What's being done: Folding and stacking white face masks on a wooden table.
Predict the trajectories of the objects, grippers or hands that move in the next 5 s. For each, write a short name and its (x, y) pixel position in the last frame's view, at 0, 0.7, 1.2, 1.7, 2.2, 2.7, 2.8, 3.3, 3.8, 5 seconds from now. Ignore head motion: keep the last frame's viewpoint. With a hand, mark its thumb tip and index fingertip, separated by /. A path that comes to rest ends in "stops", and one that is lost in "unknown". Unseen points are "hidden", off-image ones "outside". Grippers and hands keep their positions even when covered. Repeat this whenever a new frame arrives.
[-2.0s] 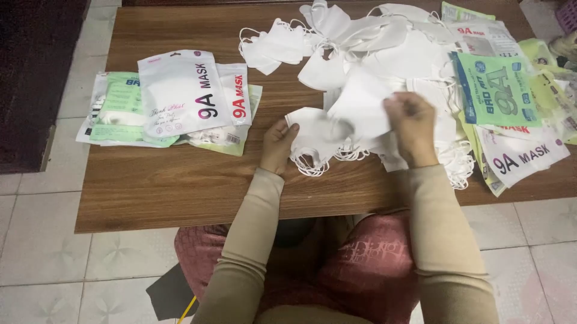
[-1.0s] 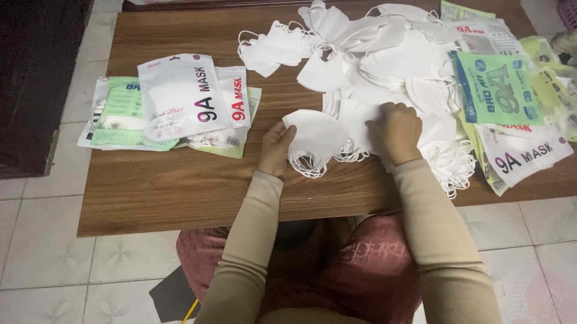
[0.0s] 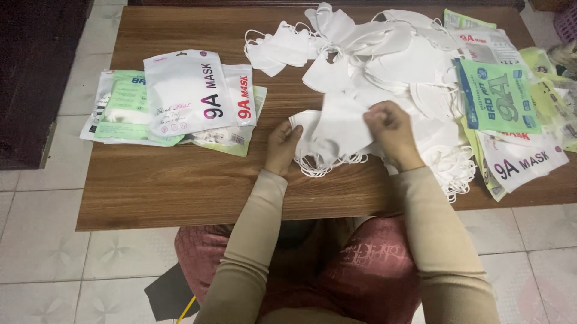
stack of white face masks: (312, 140) (321, 142) (319, 140) (321, 141) (319, 140) (321, 144) (321, 144) (321, 144) (320, 138) (300, 160)
white face mask: (344, 124) (322, 138) hidden hidden hidden hidden hidden hidden hidden hidden
white face mask: hidden hidden (365, 126) (370, 123) (387, 104) (326, 137) (323, 137) hidden hidden hidden
left hand: (299, 127)/(302, 124) (298, 128)/(303, 126) (296, 124)/(300, 122) (301, 129)/(301, 121) (300, 129)/(300, 121) (301, 128)/(304, 123) (303, 128)/(305, 123) (305, 130)/(304, 123) (297, 133)/(298, 119) (276, 172)/(280, 139)
right hand: (367, 115)/(370, 111) (341, 131)/(342, 125) (380, 127)/(385, 114) (397, 116)/(392, 112) (419, 93)/(422, 92) (343, 120)/(342, 115) (340, 121)/(339, 119) (333, 129)/(340, 114) (339, 133)/(348, 112) (318, 173)/(319, 161)

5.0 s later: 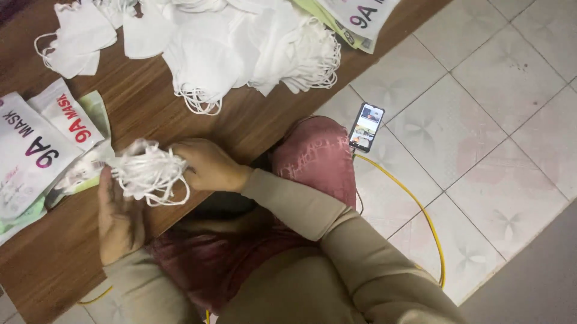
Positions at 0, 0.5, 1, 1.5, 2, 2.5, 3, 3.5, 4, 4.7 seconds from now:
stack of white face masks: (149, 173) (159, 176) (168, 174) (169, 171) (170, 175) (168, 176) (159, 174) (156, 169) (155, 177) (167, 156)
left hand: (121, 208)/(112, 167) (167, 183)/(147, 173) (177, 183)/(158, 172) (181, 185)/(163, 172) (177, 182)/(163, 174) (176, 182)/(162, 175) (176, 177)/(162, 172) (171, 175)/(153, 167) (157, 173)/(138, 163) (160, 162)/(162, 158)
right hand: (183, 170)/(172, 158) (184, 198)/(183, 168) (195, 179)/(189, 162) (193, 182)/(188, 159) (191, 182)/(188, 165) (189, 184)/(188, 165) (183, 178)/(181, 163) (180, 168)/(172, 140) (189, 165)/(175, 153) (208, 141)/(201, 124)

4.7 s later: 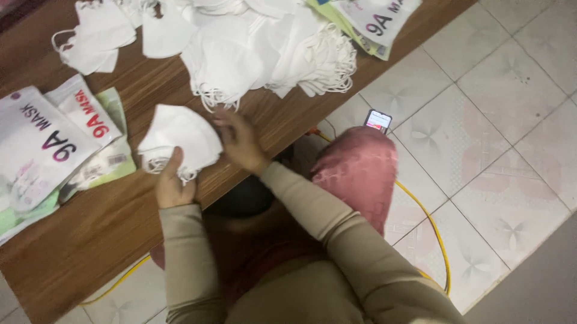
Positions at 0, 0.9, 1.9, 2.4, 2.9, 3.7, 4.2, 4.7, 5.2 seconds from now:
stack of white face masks: (180, 140) (220, 141) (215, 136) (211, 138) (209, 138) (206, 140) (207, 142) (195, 145) (188, 127)
left hand: (173, 144)/(174, 142) (215, 153)/(213, 140) (210, 148)/(207, 135) (210, 150)/(203, 139) (205, 150)/(198, 139) (205, 151)/(198, 141) (202, 154)/(200, 141) (192, 154)/(192, 142) (187, 138)/(189, 126)
right hand: (221, 126)/(215, 109) (232, 126)/(228, 104) (236, 121)/(230, 119) (228, 129)/(224, 118) (233, 123)/(225, 122) (231, 126)/(223, 122) (230, 129)/(222, 125) (205, 133)/(204, 122) (196, 123)/(189, 113)

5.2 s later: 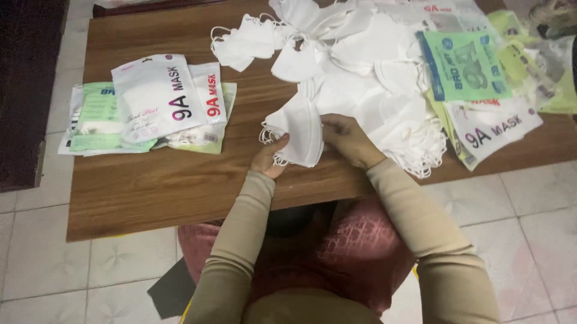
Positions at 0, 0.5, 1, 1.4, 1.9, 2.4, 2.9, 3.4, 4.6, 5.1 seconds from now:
stack of white face masks: (296, 131) (292, 131) (293, 132) (292, 132) (292, 133) (296, 136) (288, 151) (274, 144) (269, 143) (200, 157)
green Bao An mask pouch: (463, 66) (463, 66) (463, 66) (463, 66) (463, 66) (463, 66) (463, 66) (463, 66) (462, 67) (281, 114)
left hand: (285, 138)/(289, 129) (283, 136)/(290, 126) (284, 136)/(290, 126) (285, 135)/(292, 127) (285, 135)/(292, 127) (290, 139)/(292, 127) (289, 157)/(282, 123) (277, 163)/(263, 139) (274, 158)/(270, 153) (216, 162)/(228, 174)
right hand: (313, 132)/(310, 122) (312, 137)/(309, 123) (308, 134)/(310, 110) (307, 135)/(307, 121) (308, 131)/(307, 118) (319, 125)/(324, 102) (306, 161)/(299, 134) (297, 157)/(300, 146) (441, 92)/(444, 87) (322, 134)/(315, 127)

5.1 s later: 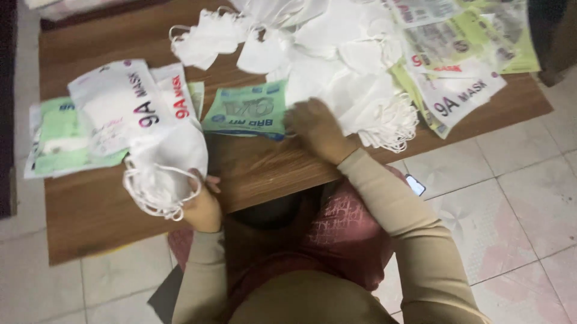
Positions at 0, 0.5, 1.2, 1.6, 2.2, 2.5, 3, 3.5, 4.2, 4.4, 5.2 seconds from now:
stack of white face masks: (168, 167) (258, 157) (282, 139) (265, 157) (258, 166) (265, 163) (283, 153) hidden hidden hidden hidden
green Bao An mask pouch: (247, 110) (243, 110) (240, 101) (229, 139) (234, 145) (230, 153) (244, 149) (265, 170) (202, 180) (58, 114) (65, 128)
left hand: (186, 170)/(201, 180) (264, 170)/(271, 197) (224, 155)/(228, 146) (245, 159)/(244, 147) (249, 158)/(244, 145) (258, 161)/(257, 146) (273, 168)/(274, 153) (315, 206)/(311, 184) (184, 196)/(178, 193) (60, 163)/(38, 135) (254, 117)/(254, 105)
right hand: (292, 125)/(284, 118) (282, 180)/(257, 157) (294, 142)/(292, 131) (272, 152)/(271, 147) (261, 164)/(264, 151) (265, 158)/(263, 149) (267, 159)/(266, 154) (270, 175)/(271, 167) (270, 174)/(271, 159) (272, 171)/(267, 159) (313, 103)/(321, 78)

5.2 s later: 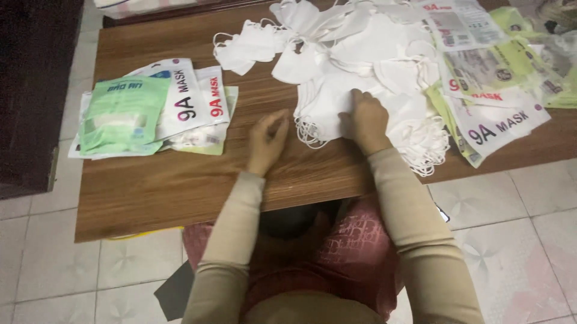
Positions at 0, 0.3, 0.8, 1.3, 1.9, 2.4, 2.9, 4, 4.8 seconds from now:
small stack of white face masks: (328, 115) (330, 113) (312, 147) (314, 140) stops
white face mask: hidden hidden hidden (336, 109) (324, 138) (317, 139) hidden hidden hidden
white face mask: hidden hidden hidden hidden hidden hidden (335, 102) (319, 134) hidden
left hand: (287, 123)/(288, 112) (288, 110)/(289, 104) (295, 124)/(298, 119) (296, 129)/(299, 121) (293, 124)/(295, 120) (296, 124)/(297, 121) (292, 124)/(295, 121) stops
right hand: (344, 117)/(355, 94) (351, 109)/(352, 103) (328, 124)/(333, 114) (356, 106)/(360, 100) (332, 124)/(333, 121) (323, 125)/(326, 123) (346, 115)/(355, 101) (332, 118)/(330, 113) (330, 120)/(330, 119)

